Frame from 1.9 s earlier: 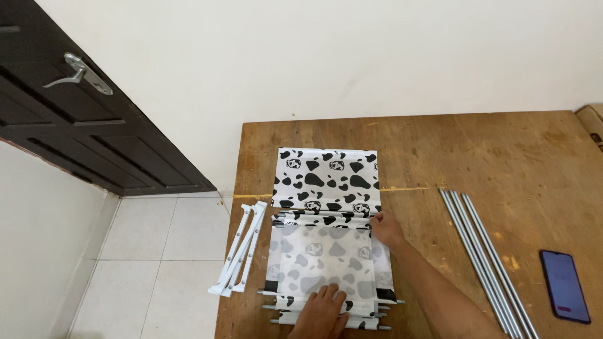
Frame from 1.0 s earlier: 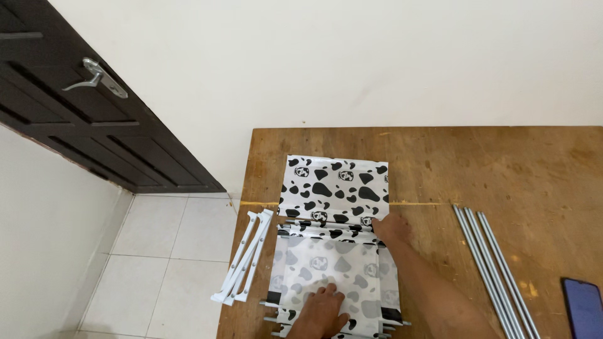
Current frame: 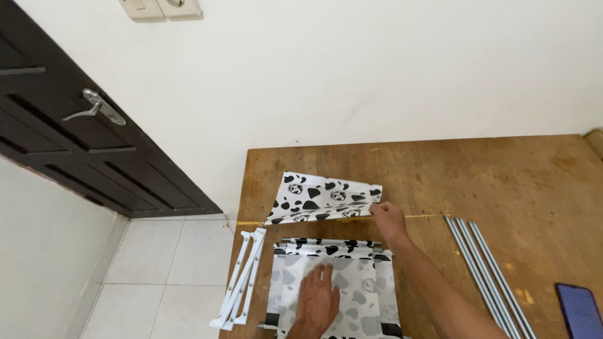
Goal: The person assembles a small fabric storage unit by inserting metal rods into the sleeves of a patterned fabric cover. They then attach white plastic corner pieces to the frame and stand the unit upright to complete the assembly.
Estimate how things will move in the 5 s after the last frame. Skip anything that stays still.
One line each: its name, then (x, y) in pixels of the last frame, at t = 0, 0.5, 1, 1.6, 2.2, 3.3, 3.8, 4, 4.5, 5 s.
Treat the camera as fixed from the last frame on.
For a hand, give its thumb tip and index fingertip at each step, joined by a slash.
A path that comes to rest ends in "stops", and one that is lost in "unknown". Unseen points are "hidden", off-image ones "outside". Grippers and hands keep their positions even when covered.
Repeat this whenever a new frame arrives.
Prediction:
cow-print fabric panel: (325, 197) (345, 208) (343, 205) (343, 206) (337, 207) (335, 211) (326, 211) (325, 211) (331, 225) (291, 230)
gray metal rod: hidden hidden hidden hidden (429, 273) (411, 202) (417, 215) (417, 215) (440, 207) (437, 198)
bunch of gray metal rods: (488, 279) (488, 279) (487, 278) (455, 261) (430, 264) outside stops
left hand: (336, 288)/(328, 266) (333, 228)/(335, 219) (327, 202)/(329, 191) (327, 205)/(329, 191) (324, 206)/(325, 193) (321, 206)/(322, 194) (315, 201)/(309, 201) (313, 203)/(309, 202) (323, 211)/(317, 209) (350, 218)/(344, 213)
right hand: (373, 207)/(372, 213) (381, 218)/(378, 226) (464, 280)/(499, 270) (446, 274)/(464, 262) (421, 273)/(431, 265) (426, 221)/(423, 219) (426, 217)/(423, 225) (424, 217)/(422, 224) (434, 209)/(437, 214) (408, 197)/(415, 206)

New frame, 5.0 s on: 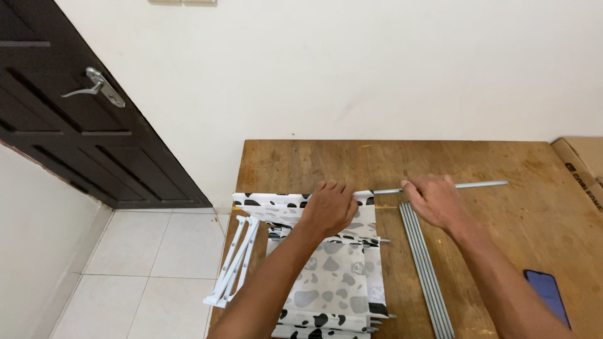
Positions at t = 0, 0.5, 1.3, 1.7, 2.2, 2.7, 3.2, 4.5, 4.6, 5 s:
cow-print fabric panel: (294, 213) (291, 215) (298, 212) (296, 213) (364, 187) (335, 205) (322, 229) (347, 235) stops
gray metal rod: (433, 187) (411, 183) (320, 190) (310, 187) hidden hidden hidden hidden hidden hidden
gray metal rod: hidden hidden hidden hidden hidden hidden hidden (427, 265) (427, 265) (425, 239)
left hand: (354, 200)/(347, 196) (362, 192)/(354, 188) (378, 197)/(370, 190) (368, 187)/(359, 184) (337, 148)/(340, 153) (284, 227)/(288, 223) (296, 257)/(300, 266) (335, 229)/(334, 216) (335, 229)/(333, 216) (341, 227)/(331, 214)
right hand: (407, 184)/(412, 195) (423, 166)/(426, 182) (379, 178)/(382, 186) (422, 185)/(417, 192) (384, 212)/(379, 191) (366, 194)/(367, 191) (340, 216)/(340, 209) (414, 276)/(423, 269) (416, 276)/(424, 271) (423, 249)/(426, 247)

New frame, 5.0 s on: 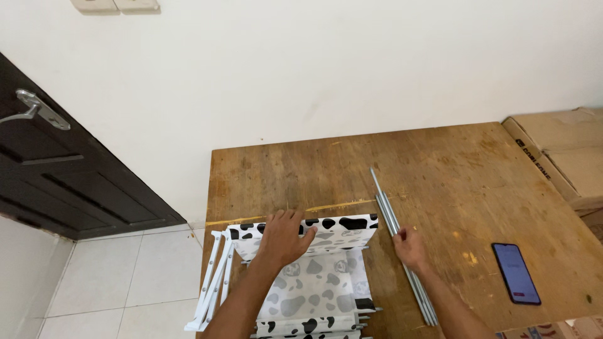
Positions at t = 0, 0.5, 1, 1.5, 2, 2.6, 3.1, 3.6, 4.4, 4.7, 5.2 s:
cow-print fabric panel: (320, 235) (318, 234) (318, 233) (316, 236) (323, 236) (318, 236) (269, 243) (276, 244) (306, 223) (300, 214) (295, 187)
gray metal rod: (396, 224) (422, 216) (431, 224) (430, 222) (404, 209) (368, 211) (317, 219) (295, 227) hidden hidden hidden
left hand: (313, 228)/(301, 216) (311, 224)/(294, 220) (309, 221)/(289, 220) (311, 225)/(294, 220) (320, 227)/(310, 223) (318, 226)/(313, 218) (327, 224)/(323, 215) (338, 224)/(332, 216) (233, 200)/(236, 195) (235, 186)/(235, 182) (257, 223)/(254, 221)
right hand: (395, 234)/(398, 232) (427, 212)/(433, 230) (434, 218)/(443, 235) (433, 216)/(440, 228) (385, 197)/(391, 209) (385, 188)/(388, 195) (394, 189)/(389, 199) (359, 206)/(359, 203) (362, 202)/(360, 197) (352, 189)/(350, 185) (341, 159)/(338, 157)

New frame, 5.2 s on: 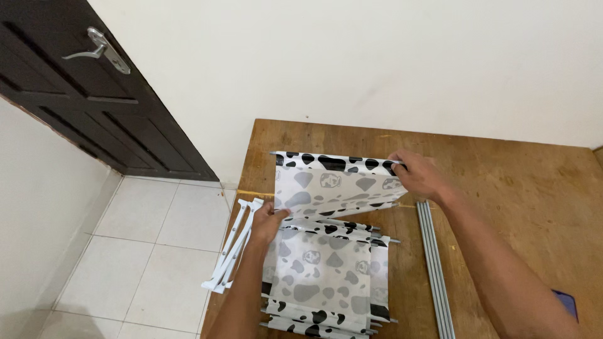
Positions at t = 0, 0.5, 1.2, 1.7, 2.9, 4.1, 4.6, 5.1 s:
cow-print fabric panel: (337, 186) (342, 168) (335, 172) (340, 167) (323, 189) stops
cow-print fabric panel with rods: (320, 273) (320, 273) (320, 273) (320, 273) (328, 264) (344, 195) (333, 223) (326, 239)
left hand: (289, 212)/(286, 208) (286, 204)/(285, 198) (291, 211)/(288, 205) (308, 217)/(304, 205) (284, 280)/(270, 263) (291, 207)/(295, 204) (269, 204)/(266, 195) (262, 227)/(240, 188)
right hand: (395, 166)/(392, 162) (387, 155)/(384, 152) (376, 172)/(374, 167) (346, 211)/(346, 206) (353, 238)/(350, 230) (387, 221)/(380, 210) (373, 224)/(371, 222) (369, 237)/(365, 234)

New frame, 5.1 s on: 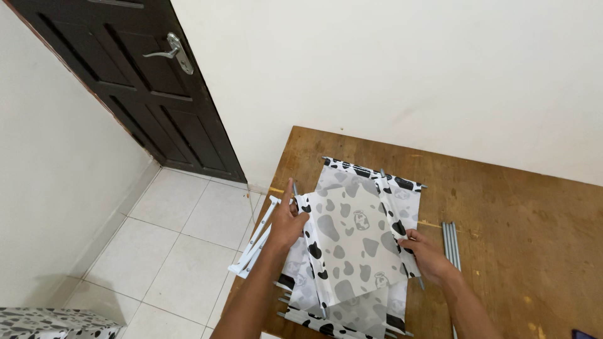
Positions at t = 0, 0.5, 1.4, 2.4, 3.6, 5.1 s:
cow-print fabric panel with rods: (352, 243) (356, 261) (343, 292) (348, 246) (314, 202) outside
cow-print fabric panel with rods: (353, 315) (353, 315) hidden (332, 264) (294, 225) outside
left hand: (304, 215)/(288, 179) (313, 268)/(299, 248) (307, 315)/(304, 319) (312, 282)/(311, 275) (257, 198)/(250, 185) outside
right hand: (399, 241)/(395, 238) (400, 235)/(398, 232) (367, 258)/(365, 245) (391, 237)/(391, 236) (355, 198)/(351, 200) outside/(22, 338)

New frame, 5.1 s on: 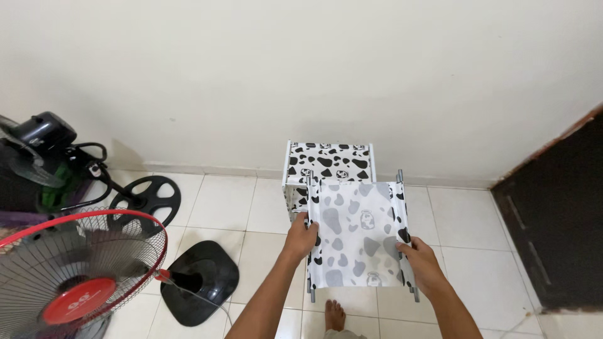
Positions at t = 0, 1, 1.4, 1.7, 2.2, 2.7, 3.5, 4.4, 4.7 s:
cow-print fabric panel with rods: (358, 234) (345, 150) (334, 151) (324, 157) (321, 155) (319, 143) (326, 136) (327, 126) (331, 117)
cow-print fabric panel with rods: (358, 240) (341, 130) (324, 142) (308, 156) (301, 162) (293, 156) (293, 156) (312, 153) (318, 154)
left hand: (315, 223)/(310, 214) (312, 142)/(306, 135) (304, 145)/(299, 140) (297, 151)/(291, 146) (295, 148)/(291, 145) (296, 128)/(294, 122) (325, 118)/(321, 112) (306, 124)/(313, 130) (311, 131)/(318, 133)
right hand: (399, 244)/(397, 244) (374, 154)/(377, 154) (361, 155)/(366, 158) (351, 160)/(358, 160) (349, 156)/(357, 155) (343, 144)/(349, 141) (334, 123)/(337, 127) (334, 125)/(333, 118) (342, 119)/(342, 108)

